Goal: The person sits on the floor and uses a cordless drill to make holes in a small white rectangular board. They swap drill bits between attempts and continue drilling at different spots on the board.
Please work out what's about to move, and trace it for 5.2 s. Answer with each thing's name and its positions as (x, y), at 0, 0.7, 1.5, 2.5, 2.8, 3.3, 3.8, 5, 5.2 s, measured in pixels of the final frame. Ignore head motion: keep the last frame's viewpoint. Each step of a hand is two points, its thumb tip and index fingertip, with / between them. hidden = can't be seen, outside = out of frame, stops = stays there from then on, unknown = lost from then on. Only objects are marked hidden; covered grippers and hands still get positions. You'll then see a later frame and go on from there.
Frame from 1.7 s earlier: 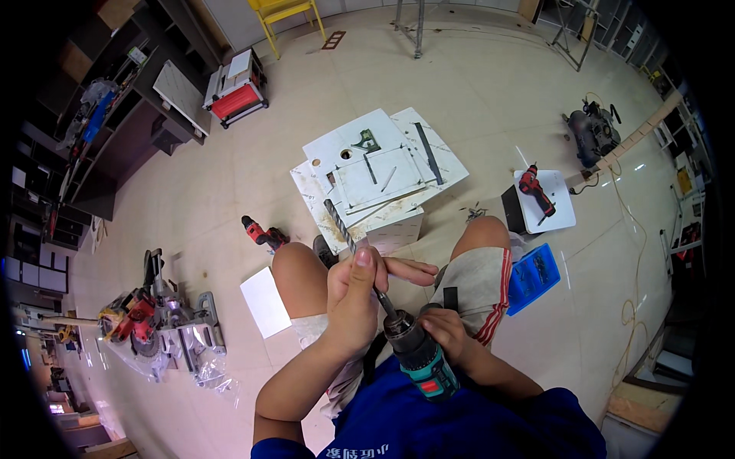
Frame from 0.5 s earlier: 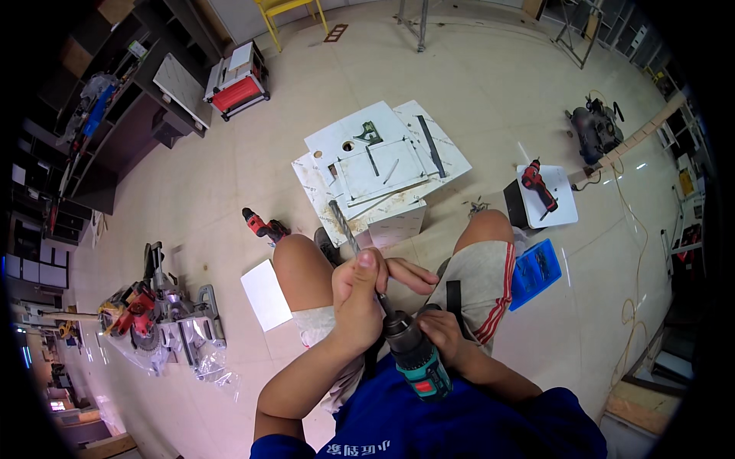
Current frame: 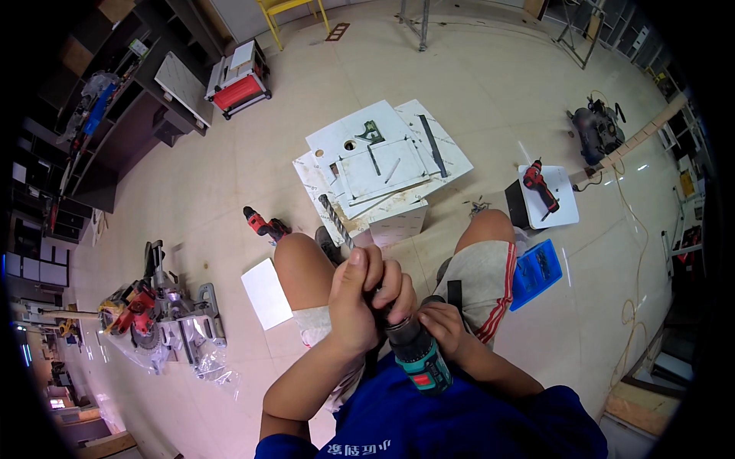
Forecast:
green cordless drill: (419, 358) (421, 365) (417, 353) (358, 349) (415, 360) (413, 344) (409, 347) (396, 372) (396, 368)
long twist drill bit: (350, 243) (356, 251) (364, 237) (268, 214) (417, 213) (452, 233) (447, 254) (443, 268) (438, 264)
left hand: (348, 243)/(371, 286) (348, 248)/(373, 292) (408, 277)/(404, 284) (378, 291)/(400, 281) (411, 367)/(423, 331) (403, 331)/(400, 313) (401, 341)/(397, 327) (405, 353)/(403, 349) (408, 354)/(407, 350)
right hand: (413, 336)/(417, 315) (409, 348)/(413, 325) (416, 330)/(416, 315) (406, 370)/(402, 309) (442, 334)/(397, 239) (417, 275)/(421, 294) (411, 281)/(424, 301) (405, 300)/(416, 325) (403, 292)/(413, 319)

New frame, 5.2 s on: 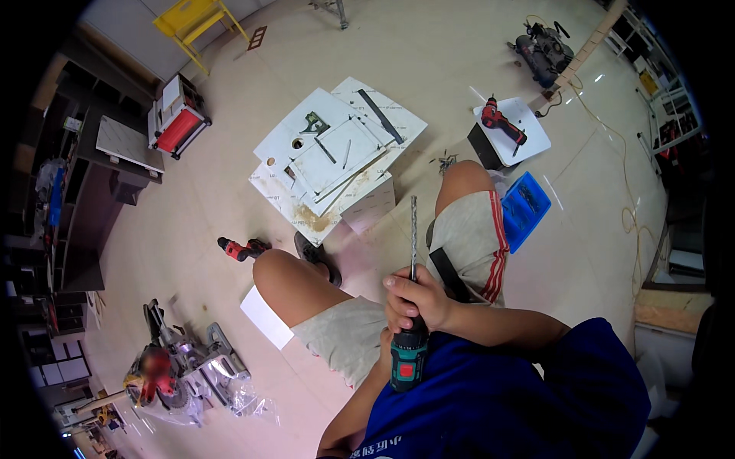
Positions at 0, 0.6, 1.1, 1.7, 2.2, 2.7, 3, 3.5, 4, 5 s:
green cordless drill: (409, 353) (372, 346) (235, 419) (254, 293) (299, 249) (300, 246) (303, 247) (325, 267) (333, 273) (335, 245)
long twist drill bit: (413, 239) (346, 239) (122, 295) (290, 214) (335, 208) (333, 209) (337, 211) (346, 231) (352, 240) (361, 225)
small white rectangular board: (369, 205) (369, 205) (369, 205) (369, 205) (371, 203) (369, 205) (370, 208) (374, 233) (381, 244) (379, 246)
left hand: (420, 332)/(417, 329) (405, 327)/(405, 320) (276, 380)/(244, 357) (285, 319)/(279, 296) (312, 272)/(312, 260) (311, 270)/(312, 258) (311, 272)/(314, 260) (325, 290)/(322, 288) (333, 297)/(329, 294) (315, 261)/(318, 257)
right hand: (386, 280)/(405, 303) (389, 253)/(364, 257) (467, 212)/(473, 188) (448, 208)/(446, 188) (368, 210)/(355, 200) (364, 211)/(361, 212) (365, 215)/(363, 215) (376, 242)/(376, 244) (384, 259)/(382, 257) (379, 256)/(378, 247)

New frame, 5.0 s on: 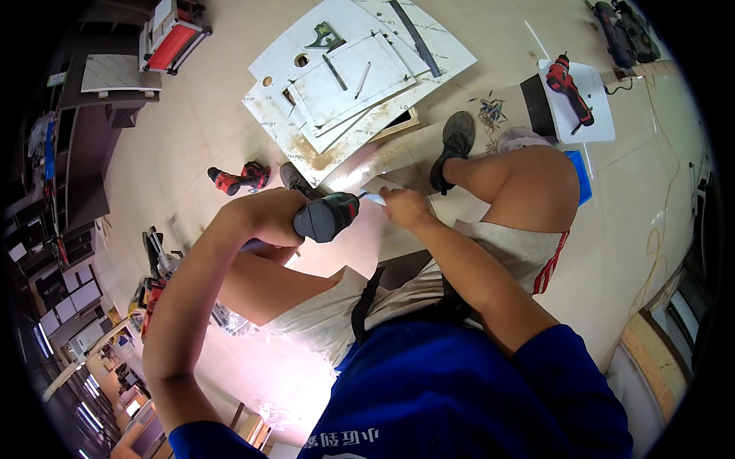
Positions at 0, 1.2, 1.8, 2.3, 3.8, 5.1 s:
green cordless drill: (325, 218) (330, 185) (278, 260) (334, 293) (345, 285) (263, 330)
long twist drill bit: (362, 195) hidden hidden (366, 229) (362, 220) (325, 239)
left hand: (296, 240)/(302, 231) (292, 188)/(296, 183) (287, 289)/(288, 271) (349, 315)/(350, 301) (352, 304)/(353, 297) (304, 349)/(301, 334)
right hand: (386, 207)/(387, 196) (388, 205)/(390, 193) (392, 212)/(389, 198) (391, 228)/(389, 201) stops

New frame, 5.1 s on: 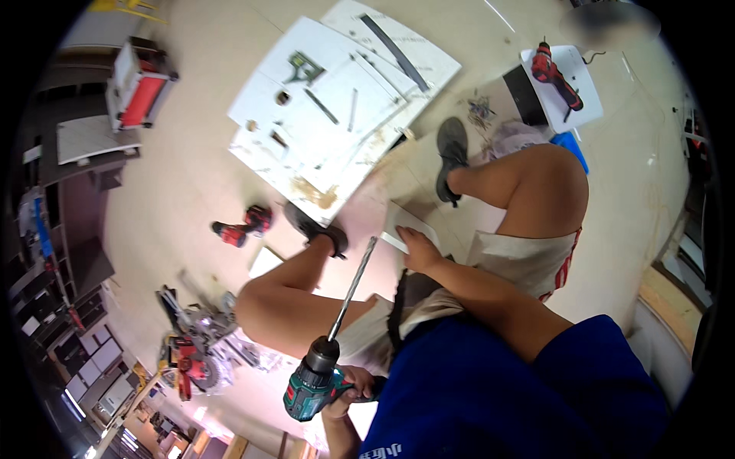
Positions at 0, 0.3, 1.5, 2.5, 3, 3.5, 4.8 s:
green cordless drill: (315, 384) (302, 417) (322, 441) (324, 437) (325, 438) (327, 435) (336, 430)
long twist drill bit: (353, 287) (301, 340) (297, 391) (311, 381) (319, 377) (347, 367) (367, 359)
left hand: (357, 392)/(351, 379) (338, 428)/(338, 417) (353, 450)/(352, 445) (356, 451)/(356, 444) (358, 451)/(358, 444) (362, 450)/(362, 437) (373, 445)/(376, 421)
right hand: (405, 253)/(399, 226) (408, 244)/(400, 221) (416, 245)/(407, 228) (416, 243)/(405, 222) (417, 243)/(405, 223) (416, 250)/(403, 238) (417, 242)/(406, 228)

